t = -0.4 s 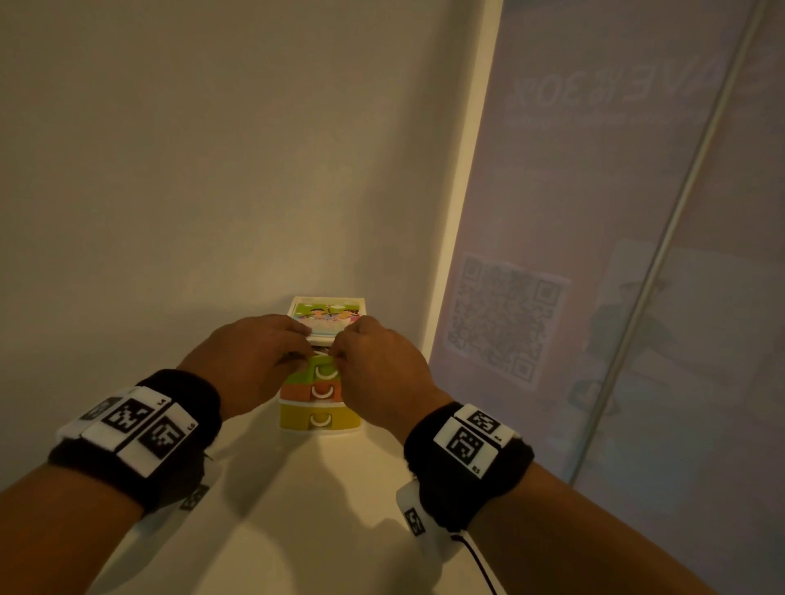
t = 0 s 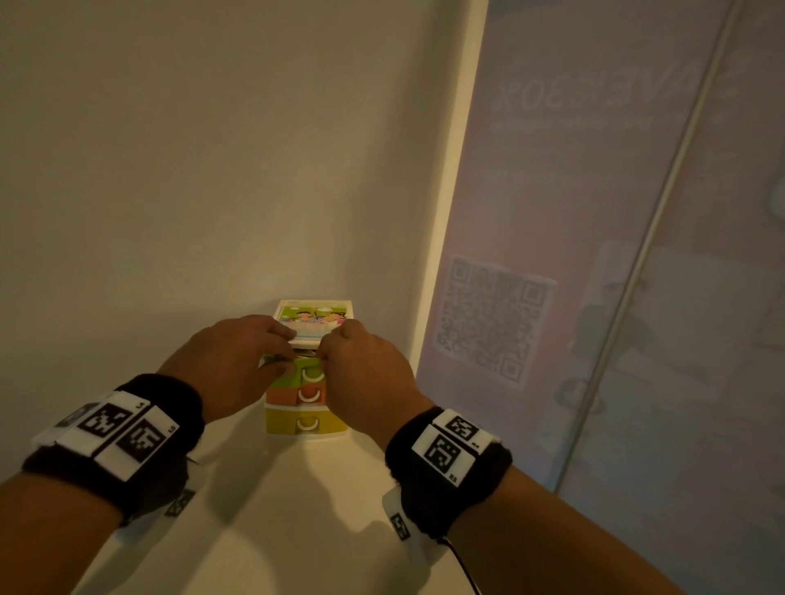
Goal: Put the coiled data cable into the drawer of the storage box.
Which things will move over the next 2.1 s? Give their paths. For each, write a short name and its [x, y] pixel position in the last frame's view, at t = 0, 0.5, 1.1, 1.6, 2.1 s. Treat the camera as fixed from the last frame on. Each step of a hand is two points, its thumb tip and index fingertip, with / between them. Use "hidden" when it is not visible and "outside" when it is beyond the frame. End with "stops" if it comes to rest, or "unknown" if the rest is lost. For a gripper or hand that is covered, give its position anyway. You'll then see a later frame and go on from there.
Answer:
left hand: [289, 366]/[300, 356] [284, 364]/[294, 348] [274, 365]/[278, 356] [275, 363]/[272, 360] [278, 368]/[278, 366]
right hand: [321, 372]/[323, 352] [324, 365]/[322, 351] [315, 365]/[312, 360] [317, 349]/[330, 351] [317, 358]/[328, 356]

